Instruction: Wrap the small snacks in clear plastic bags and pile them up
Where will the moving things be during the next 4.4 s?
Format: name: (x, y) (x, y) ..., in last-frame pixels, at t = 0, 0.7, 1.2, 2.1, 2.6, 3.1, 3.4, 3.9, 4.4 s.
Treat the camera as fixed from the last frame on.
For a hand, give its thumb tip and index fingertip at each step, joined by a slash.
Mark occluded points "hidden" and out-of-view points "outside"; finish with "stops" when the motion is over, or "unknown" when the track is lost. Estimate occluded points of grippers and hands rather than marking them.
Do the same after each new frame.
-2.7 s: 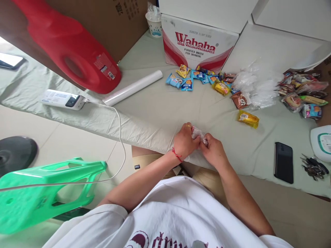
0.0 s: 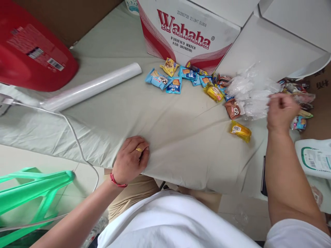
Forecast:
clear plastic bag: hidden (196, 126) (195, 127) (191, 127) (208, 119) (197, 123) (192, 121) (202, 128) (194, 129)
left hand: (147, 148)/(152, 147) (199, 124)/(194, 125) (196, 132)/(192, 128) (183, 115)/(179, 116) (191, 122)/(188, 116) (186, 106)/(185, 114) (187, 107)/(186, 115) (185, 106)/(187, 112) (186, 107)/(190, 111)
right hand: (274, 97)/(270, 95) (195, 128)/(196, 128) (200, 126)/(200, 125) (211, 126)/(201, 124) (208, 125)/(211, 125) (214, 123)/(216, 124) (214, 119)/(218, 115) (226, 127)/(229, 128) (205, 123)/(205, 120)

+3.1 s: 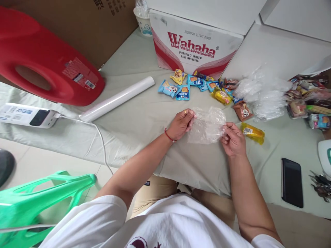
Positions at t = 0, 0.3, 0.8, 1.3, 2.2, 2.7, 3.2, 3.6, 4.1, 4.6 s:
clear plastic bag: (207, 126) (202, 125) (211, 132) (203, 134) (213, 139) (211, 152) (199, 149) (202, 151) (202, 156) (196, 148)
left hand: (196, 110)/(195, 118) (197, 111)/(196, 119) (196, 111)/(197, 116) (196, 112)/(200, 115) (193, 114)/(192, 113) (189, 150)/(194, 149) (196, 141)/(190, 123) (181, 129)/(177, 136) (175, 132)/(169, 117) (169, 130)/(165, 117)
right hand: (224, 126)/(226, 126) (224, 121)/(227, 117) (236, 129)/(240, 130) (215, 126)/(215, 123) (223, 162)/(222, 161) unknown

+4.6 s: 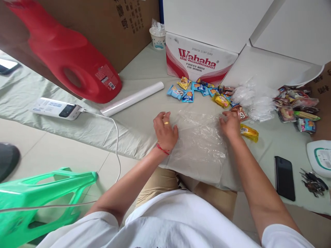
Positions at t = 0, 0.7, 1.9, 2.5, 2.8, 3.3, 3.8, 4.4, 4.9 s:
blue snack packet: (188, 96) (188, 96) (190, 96) (199, 123) (193, 131) stops
yellow snack packet: (249, 132) (249, 132) (249, 132) (249, 132) (249, 132) (245, 124) (195, 129) stops
left hand: (175, 126)/(172, 114) (189, 135)/(188, 119) (186, 128)/(184, 117) (185, 127)/(185, 117) (185, 126)/(185, 117) (185, 127)/(185, 117) (184, 123)/(183, 113) (186, 134)/(190, 120) (177, 129)/(177, 134)
right hand: (220, 117)/(220, 115) (209, 130)/(207, 123) (191, 88)/(194, 94) (204, 131)/(201, 131) (216, 134)/(211, 127) (240, 131)/(244, 120) (197, 133)/(196, 124) (204, 127)/(200, 122) (207, 119)/(198, 109)

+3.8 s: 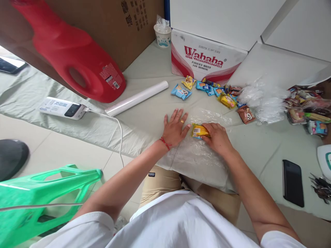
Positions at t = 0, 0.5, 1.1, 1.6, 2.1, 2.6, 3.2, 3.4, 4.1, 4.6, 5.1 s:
clear plastic bag: (202, 146) (205, 146) (205, 146) (204, 145) (205, 143) (203, 144) (200, 143) (199, 143) (205, 139) stops
blue snack packet: (198, 136) (198, 136) (198, 136) (198, 136) (198, 136) (198, 136) (201, 130) (201, 129) (202, 136) hidden hidden
left hand: (189, 125)/(187, 113) (191, 135)/(195, 121) (182, 130)/(182, 135) (175, 127)/(175, 129) (191, 132)/(195, 119) (178, 122)/(180, 125) (165, 130)/(171, 131) (165, 126)/(172, 123) (197, 133)/(205, 125) (198, 136)/(203, 132) (194, 132)/(198, 135)
right hand: (202, 135)/(201, 125) (210, 129)/(205, 123) (212, 120)/(203, 110) (205, 109)/(210, 114) (201, 109)/(209, 116) (206, 119)/(205, 122) (204, 144)/(196, 142) (203, 142)/(196, 144) (204, 136)/(198, 134) (211, 149)/(203, 146) (206, 148)/(202, 145)

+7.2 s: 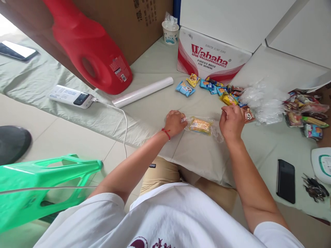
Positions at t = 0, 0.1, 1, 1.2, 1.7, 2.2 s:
clear plastic bag: (201, 126) (200, 125) (210, 128) (209, 127) (213, 128) (209, 128)
yellow snack packet: (200, 125) (200, 125) (206, 125) (206, 126) (208, 126) (213, 136)
left hand: (185, 122)/(185, 121) (186, 123)/(185, 121) (199, 130)/(203, 128) (201, 128)/(202, 127) (206, 125)/(197, 116) (210, 141)/(214, 131)
right hand: (222, 113)/(217, 110) (210, 119)/(204, 115) (216, 121)/(215, 112) (218, 121)/(220, 116) (216, 123)/(220, 125) (214, 133)/(210, 132)

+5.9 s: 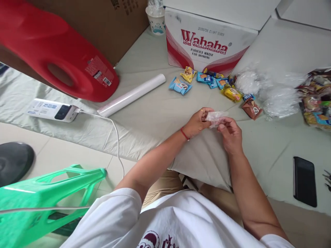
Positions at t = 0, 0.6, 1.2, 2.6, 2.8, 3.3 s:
clear plastic bag: (217, 118) (235, 128) (223, 131) (222, 124) (224, 125) (221, 125)
left hand: (219, 125)/(214, 112) (206, 105)/(208, 115) (218, 130)/(213, 126) (209, 106)/(201, 112) (208, 105)/(201, 112) (195, 110)/(192, 103)
right hand: (219, 125)/(219, 122) (251, 124)/(250, 124) (236, 125)/(232, 125) (251, 121)/(249, 125) (250, 122)/(247, 125) (249, 120)/(250, 125)

